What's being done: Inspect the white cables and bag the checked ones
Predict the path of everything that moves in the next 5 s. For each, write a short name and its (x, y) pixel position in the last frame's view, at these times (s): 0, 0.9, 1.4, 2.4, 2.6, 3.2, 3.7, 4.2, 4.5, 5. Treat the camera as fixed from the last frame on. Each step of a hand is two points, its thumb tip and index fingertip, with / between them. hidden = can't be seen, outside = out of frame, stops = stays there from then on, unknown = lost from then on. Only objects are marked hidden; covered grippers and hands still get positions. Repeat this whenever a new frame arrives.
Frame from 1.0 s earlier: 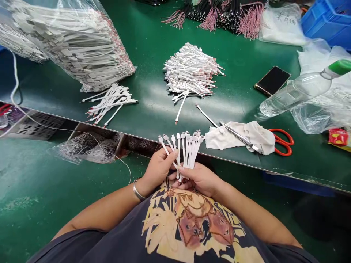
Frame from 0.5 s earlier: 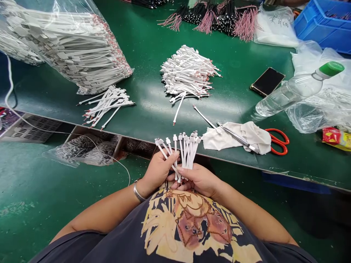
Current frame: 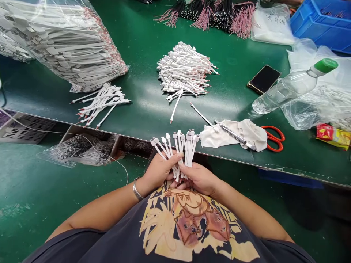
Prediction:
right hand: (178, 164)/(169, 173) (175, 164)/(169, 168) (176, 170)/(169, 173) (175, 170)/(169, 179) (174, 174)/(168, 181) (181, 165)/(170, 180) (185, 159)/(169, 177) (185, 158)/(172, 181) (188, 156)/(172, 179) (190, 153)/(173, 175)

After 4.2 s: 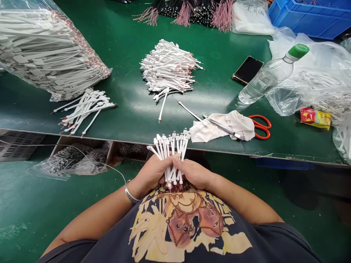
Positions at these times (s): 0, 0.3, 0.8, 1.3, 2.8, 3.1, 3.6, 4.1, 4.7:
bunch of white cables: (171, 150) (170, 149) (167, 151) (167, 149) (170, 152) (165, 150) (88, 104) hidden hidden
single white cable: (163, 106) (163, 106) (163, 106) (163, 106) (163, 106) (163, 106) (163, 106) (172, 110) (197, 117)
thin metal craft knife: (190, 112) (190, 112) (190, 112) (190, 112) (190, 112) (190, 112) (190, 112) (190, 112) (211, 121)
left hand: (179, 155)/(176, 163) (177, 157)/(175, 165) (177, 155)/(173, 164) (176, 155)/(175, 162) (178, 156)/(182, 167) (180, 162)/(188, 166) (102, 113)/(85, 99) (165, 108)/(163, 111) (191, 113)/(195, 113)
right hand: (174, 157)/(164, 181) (177, 154)/(165, 179) (180, 151)/(166, 175) (174, 152)/(168, 174) (171, 167)/(165, 179) (159, 183)/(161, 187) (160, 175)/(156, 175) (171, 170)/(165, 166) (219, 126)/(214, 125)

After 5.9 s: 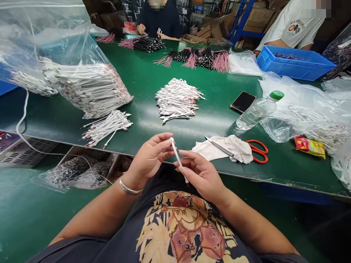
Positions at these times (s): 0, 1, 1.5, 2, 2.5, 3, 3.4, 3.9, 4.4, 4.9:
single white cable: (178, 158) (182, 165) (200, 165) (185, 200) (187, 198) (190, 198) (189, 194) (186, 192) (196, 181) (192, 171)
metal tweezers: (224, 150) (213, 139) hidden hidden hidden hidden hidden hidden (227, 149) (227, 149)
left hand: (171, 142)/(172, 135) (177, 153)/(178, 144) (175, 154)/(176, 150) (176, 160)/(180, 158) (176, 160)/(177, 159) (174, 160)/(174, 160) (173, 163)/(173, 161) (175, 160)/(174, 161) (173, 155)/(171, 154) (174, 159)/(177, 151)
right hand: (182, 169)/(179, 153) (219, 144)/(215, 141) (221, 144)/(214, 138) (189, 176)/(182, 160) (185, 176)/(177, 159) (184, 176)/(174, 162) (181, 177)/(174, 164) (187, 169)/(180, 155) (203, 154)/(206, 144) (187, 174)/(181, 167)

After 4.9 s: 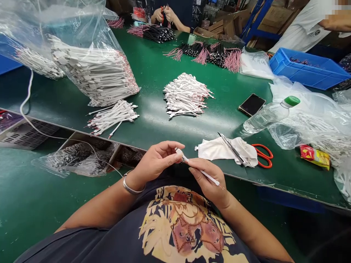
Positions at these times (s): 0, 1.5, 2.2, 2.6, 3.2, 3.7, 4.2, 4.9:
bunch of white cables: hidden hidden hidden hidden (186, 116) (180, 116) (177, 109) (199, 102)
left hand: (182, 156)/(185, 148) (152, 113)/(153, 105) (179, 111)/(180, 110) (178, 113)/(180, 112) (183, 120)/(178, 116) (174, 127)/(176, 125) (165, 117)/(166, 119) (171, 107)/(178, 109)
right hand: (193, 171)/(188, 164) (199, 154)/(196, 151) (201, 156)/(196, 154) (201, 156)/(196, 154) (196, 143)/(193, 141) (181, 113)/(176, 112) (188, 113)/(183, 109) (198, 81)/(185, 95)

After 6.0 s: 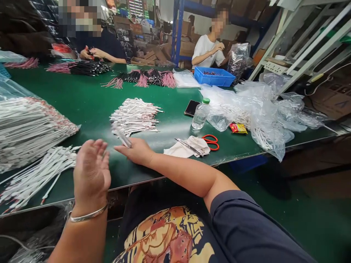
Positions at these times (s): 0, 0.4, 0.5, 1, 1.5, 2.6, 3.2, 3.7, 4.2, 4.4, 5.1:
bunch of white cables: (123, 137) (135, 181) (142, 183) (149, 183) (149, 184) (148, 187) (147, 189) (146, 189) (145, 197) (144, 198) (147, 190)
left hand: (92, 146)/(96, 140) (141, 177)/(150, 178) (146, 177)/(154, 179) (148, 188)/(151, 194) (147, 188)/(148, 192) (150, 187)/(156, 192) (151, 188)/(153, 196) (151, 187)/(153, 196) (136, 183)/(137, 177) (135, 182)/(136, 179) (125, 189)/(136, 178)
right hand: (112, 151)/(124, 153) (128, 209)/(132, 214) (139, 207)/(140, 218) (145, 205)/(148, 214) (146, 206)/(145, 215) (147, 200)/(149, 219) (146, 203)/(148, 220) (146, 203)/(147, 219) (143, 215)/(143, 226) (144, 216)/(141, 226) (146, 209)/(140, 219)

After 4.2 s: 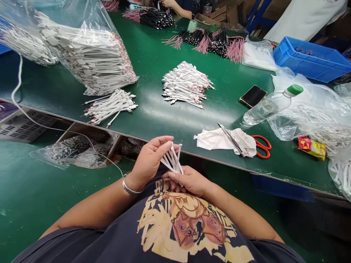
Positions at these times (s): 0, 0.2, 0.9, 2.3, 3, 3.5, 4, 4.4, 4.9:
bunch of white cables: (173, 159) (173, 159) (176, 155) (167, 147) (168, 150) stops
left hand: (172, 144)/(172, 140) (171, 143)/(170, 140) (161, 144)/(171, 140) (171, 141)/(178, 141) (174, 147)/(179, 141) (173, 146)/(179, 142) (175, 149)/(181, 143) (174, 145)/(181, 142) (173, 144)/(181, 140)
right hand: (169, 173)/(163, 179) (168, 173)/(162, 178) (172, 170)/(164, 173) (187, 162)/(183, 160) (190, 158)/(184, 162) (188, 161)/(187, 167) (194, 157)/(191, 162) (193, 156)/(190, 161) (187, 162)/(185, 169)

